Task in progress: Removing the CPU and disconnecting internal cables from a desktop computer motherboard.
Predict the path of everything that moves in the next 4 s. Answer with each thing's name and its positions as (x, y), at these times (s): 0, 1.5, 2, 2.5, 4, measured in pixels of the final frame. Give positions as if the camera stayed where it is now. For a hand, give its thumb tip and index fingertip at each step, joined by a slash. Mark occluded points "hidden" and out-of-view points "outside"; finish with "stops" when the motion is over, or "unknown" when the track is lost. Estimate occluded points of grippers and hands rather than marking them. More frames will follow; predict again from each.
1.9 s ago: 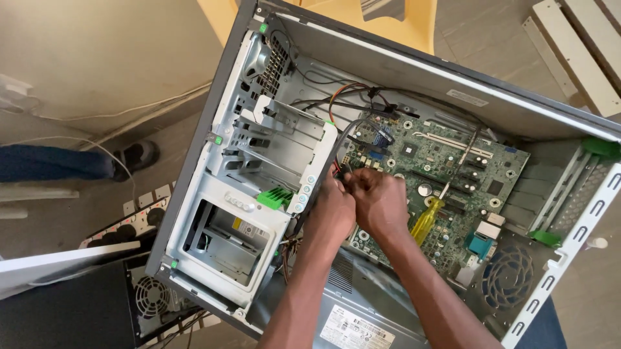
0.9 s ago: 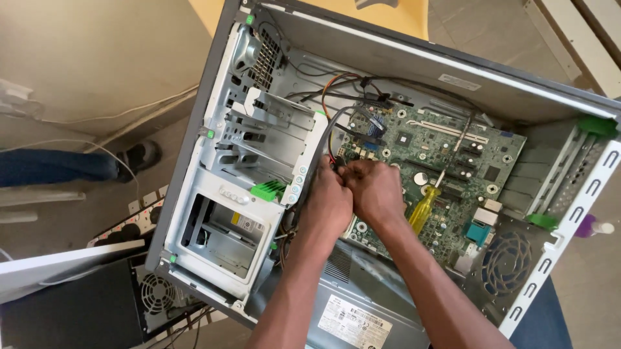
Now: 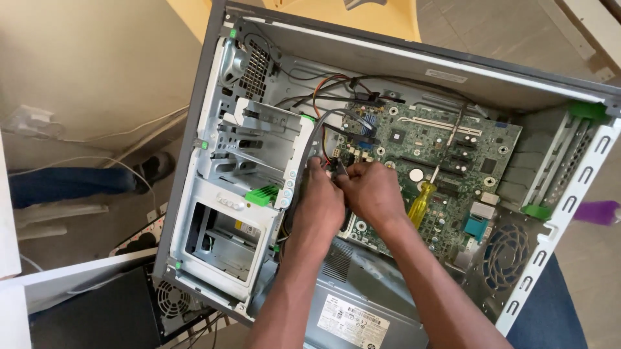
black power connector with multicolored wires: (334, 166) (333, 165) (331, 165) (330, 165) (355, 166)
left hand: (330, 187)/(318, 161) (336, 191)/(324, 163) (330, 185)/(321, 162) (332, 180)/(318, 158) (340, 152)/(337, 157)
right hand: (335, 183)/(335, 185) (338, 180)/(332, 186) (335, 176)/(330, 178) (339, 173)/(335, 175) (346, 192)/(347, 194)

